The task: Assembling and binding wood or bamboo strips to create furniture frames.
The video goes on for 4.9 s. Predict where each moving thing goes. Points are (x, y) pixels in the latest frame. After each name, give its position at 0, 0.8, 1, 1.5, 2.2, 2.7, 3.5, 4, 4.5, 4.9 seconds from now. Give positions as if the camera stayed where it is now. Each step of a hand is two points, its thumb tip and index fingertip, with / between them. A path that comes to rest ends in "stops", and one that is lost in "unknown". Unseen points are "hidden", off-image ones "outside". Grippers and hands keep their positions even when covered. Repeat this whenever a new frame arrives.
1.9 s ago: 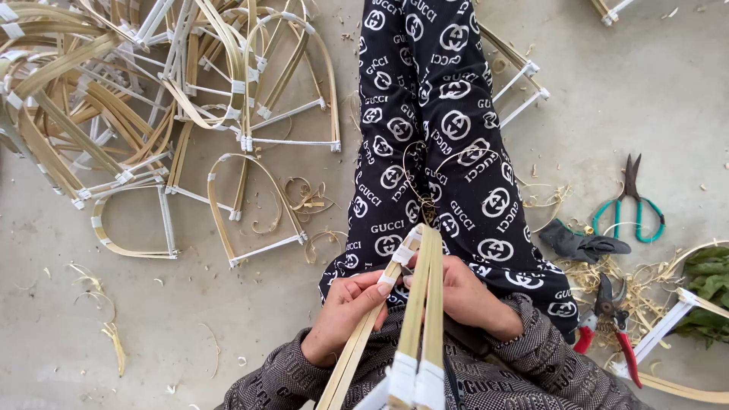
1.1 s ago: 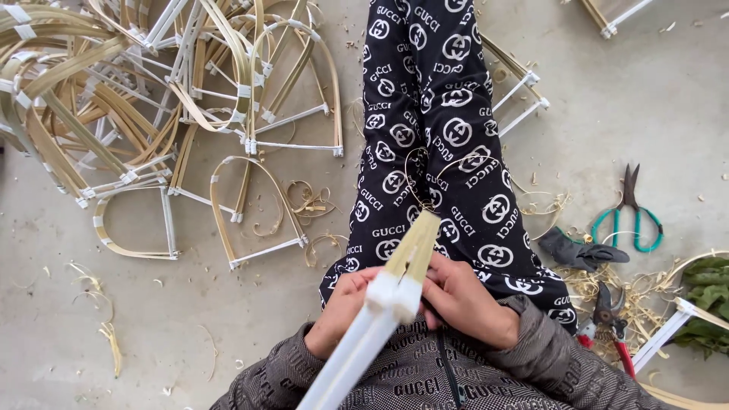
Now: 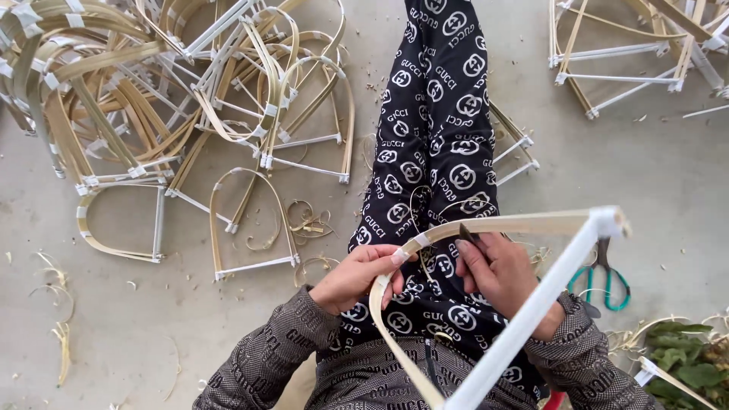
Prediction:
arched bamboo frame with white crossbar: (484, 296) (468, 287) (456, 288) (457, 291) (469, 306) (450, 319) (438, 304) (418, 295) (430, 220) (357, 201)
wooden-handled knife: (484, 253) (466, 343) (460, 341) (455, 341) (451, 344) (441, 349) (431, 348) (427, 328) (422, 309) (508, 305)
left hand: (398, 255)/(415, 260) (404, 261)/(419, 262) (403, 270)/(418, 272) (399, 277)/(414, 279) (402, 286)/(417, 291) (390, 300)/(405, 302) (385, 306)/(399, 304) (392, 309)/(408, 308) (393, 288)/(404, 287) (388, 286)/(404, 268)
right hand: (461, 248)/(456, 236) (422, 283)/(416, 265) (418, 288)/(414, 267) (416, 295)/(409, 271) (417, 303)/(410, 278) (411, 310)/(402, 297) (405, 315)/(397, 302) (417, 323)/(408, 323) (418, 319)/(406, 276) (474, 241)/(485, 201)

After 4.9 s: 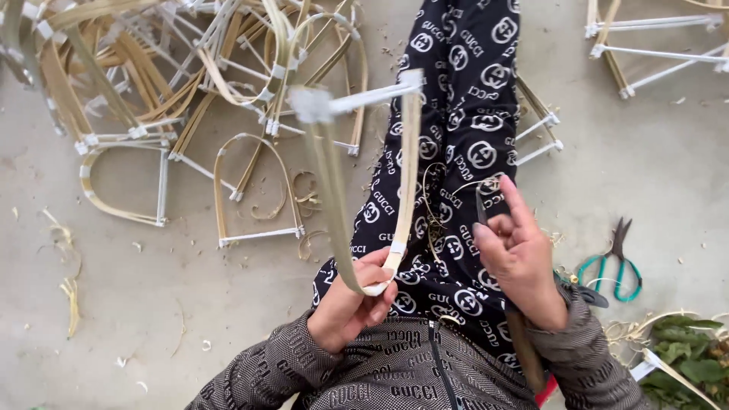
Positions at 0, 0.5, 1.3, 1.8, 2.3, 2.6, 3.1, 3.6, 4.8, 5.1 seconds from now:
arched bamboo frame with white crossbar: (359, 182) (492, 273) (444, 299) (499, 280) (452, 287) (439, 303) (438, 287) (429, 317) (467, 340) (468, 332)
wooden-handled knife: (510, 296) (465, 335) (447, 326) (436, 320) (428, 326) (425, 332) (399, 306) (425, 337) (483, 332) (486, 332)
left hand: (388, 272)/(404, 254) (400, 279)/(415, 273) (371, 308)/(389, 299) (395, 276)/(413, 275) (389, 275)/(405, 269) (380, 292)/(396, 287) (381, 290)/(396, 285) (363, 324)/(378, 314) (375, 342)/(389, 352) (383, 320)/(407, 312)
right hand: (479, 230)/(493, 188) (425, 282)/(409, 269) (425, 303)/(417, 284) (415, 291)/(406, 270) (410, 297)/(402, 270) (401, 303)/(393, 284) (396, 308)/(387, 281) (411, 304)/(401, 289) (453, 312)/(446, 304) (480, 288)/(480, 248)

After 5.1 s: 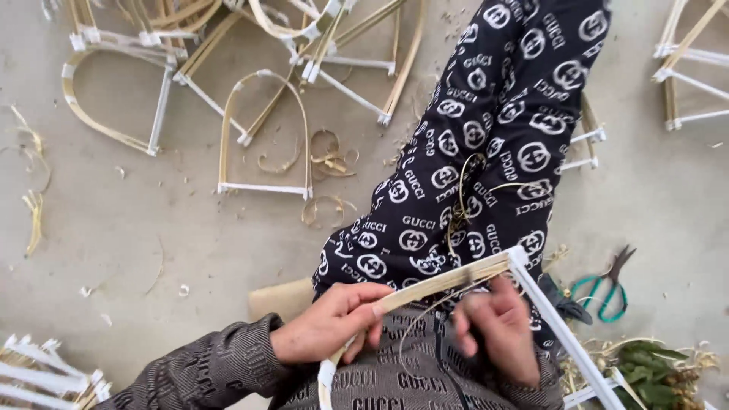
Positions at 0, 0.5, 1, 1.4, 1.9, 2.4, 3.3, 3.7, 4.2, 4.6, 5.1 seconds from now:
arched bamboo frame with white crossbar: (467, 336) (471, 339) (439, 345) (422, 343) (396, 351) (419, 339) (407, 233) (426, 236) (250, 108) (306, 101) (412, 138)
wooden-handled knife: (476, 336) (448, 345) (450, 350) (450, 349) (447, 349) (452, 338) (471, 225) (491, 246) (514, 271) (435, 285) (502, 263)
left hand: (382, 308)/(406, 303) (387, 315)/(412, 309) (359, 328)/(384, 320) (405, 304)/(430, 299) (369, 322)/(397, 308) (375, 308)/(400, 295) (393, 213)/(409, 197) (399, 213)/(414, 191) (312, 124)/(328, 119) (321, 136)/(314, 133) (379, 200)/(403, 175)
right hand: (480, 293)/(487, 253) (441, 316)/(437, 289) (443, 317)/(437, 285) (438, 321)/(430, 294) (439, 314)/(433, 292) (439, 305)/(432, 284) (448, 225)/(463, 172) (456, 199)/(462, 146) (441, 167)/(444, 121) (397, 228)/(379, 186) (494, 198)/(477, 214)

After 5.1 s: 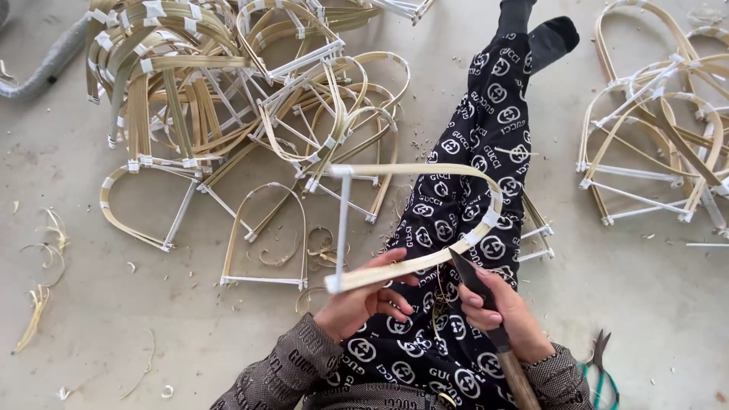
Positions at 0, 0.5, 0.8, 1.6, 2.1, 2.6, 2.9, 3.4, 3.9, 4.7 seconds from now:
arched bamboo frame with white crossbar: (410, 222) (438, 291) (450, 249) (411, 267) (380, 240) (448, 249) (491, 299) (498, 350) (546, 381) (536, 388)
arched bamboo frame with white crossbar: hidden hidden hidden (659, 306) (653, 303) (561, 263) stops
wooden-handled knife: (496, 330) (524, 352) (493, 363) (561, 362) (565, 384) outside (476, 407) (445, 388) (451, 403) outside
left hand: (385, 273)/(404, 253) (385, 302)/(400, 300) (401, 274)/(418, 264) (374, 276)/(385, 270) (380, 268)/(388, 260) (415, 299)/(427, 287) (425, 298)/(441, 296) (404, 314)/(416, 325) (425, 314)/(438, 321) (405, 339)/(419, 346)
right hand: (482, 272)/(469, 286) (502, 279)/(475, 272) (459, 311)/(450, 314) (580, 286)/(601, 276) (588, 322)/(594, 320) (492, 357)/(479, 314) (448, 340)/(437, 311) (424, 371)/(418, 344) (440, 373)/(427, 342) (470, 374)/(465, 346)

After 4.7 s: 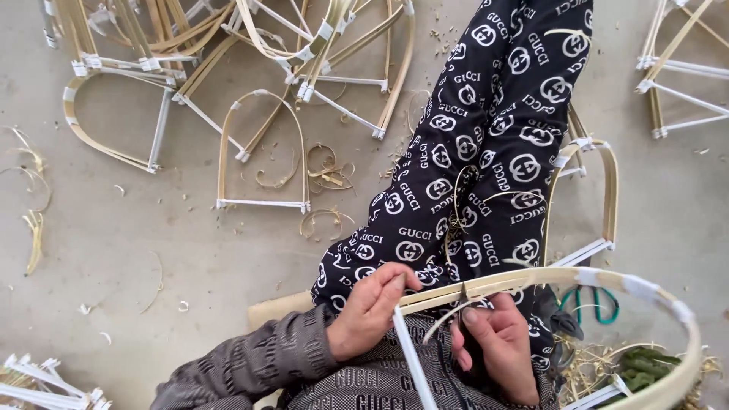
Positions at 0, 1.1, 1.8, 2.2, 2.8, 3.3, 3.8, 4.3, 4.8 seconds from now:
arched bamboo frame with white crossbar: (541, 336) (447, 343) (414, 345) (395, 316) (391, 299) (383, 316) (364, 318) (378, 270) (496, 155)
wooden-handled knife: (473, 347) (456, 353) (449, 349) (471, 356) (481, 357) (467, 342) (475, 354) (483, 366) (717, 252)
left hand: (401, 279)/(416, 286) (379, 318)/(407, 313) (341, 331)/(362, 331) (367, 306)/(389, 294) (388, 272)/(404, 268) (381, 280)/(398, 277) (389, 257)/(399, 253) (378, 253)/(395, 221) (397, 208)/(408, 191)
right hand: (468, 313)/(465, 284) (448, 312)/(443, 300) (446, 329)/(437, 325) (449, 285)/(429, 273) (428, 294)/(429, 244) (428, 293)/(417, 271) (416, 293)/(397, 276) (433, 284)/(411, 267) outside/(726, 129)

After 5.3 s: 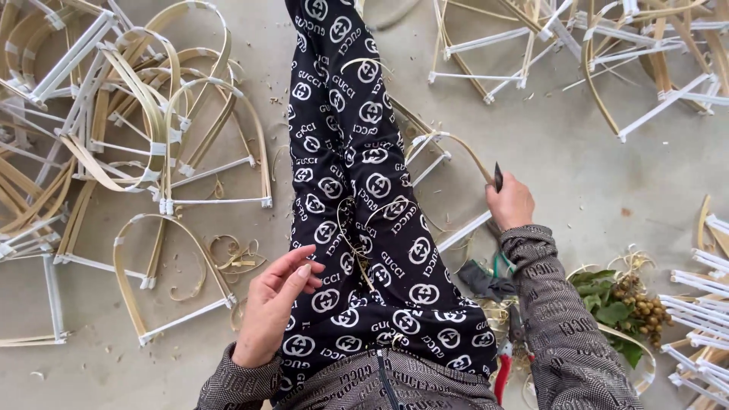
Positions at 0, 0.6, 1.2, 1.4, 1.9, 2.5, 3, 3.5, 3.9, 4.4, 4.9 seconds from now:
arched bamboo frame with white crossbar: (453, 188) (458, 294) (345, 210) (358, 227) (372, 180) (416, 211) (409, 272) (341, 198) (428, 250) (403, 263) (415, 270)
wooden-handled knife: (499, 188) (517, 217) (514, 278) (498, 300) (462, 316) (449, 319) (446, 324) (470, 316) (424, 314) (442, 318) (403, 341)
left hand: (305, 269)/(314, 249) (388, 232)/(403, 214) (335, 275)/(358, 261) (335, 280)/(360, 267) (313, 276)/(306, 242) (342, 306)/(335, 278) (327, 235)/(328, 201) (270, 195)/(270, 184) (326, 265)/(320, 247) (343, 285)/(361, 266) (341, 275)/(362, 260)
right hand: (488, 181)/(501, 178) (505, 225)/(499, 216) (508, 195)/(472, 200) (471, 222)/(442, 226) (435, 245)/(410, 229) (409, 248)/(397, 254) (381, 279)/(373, 280) (432, 246)/(420, 246) (384, 249)/(372, 246) (400, 266)/(382, 258) (370, 328)/(353, 288)

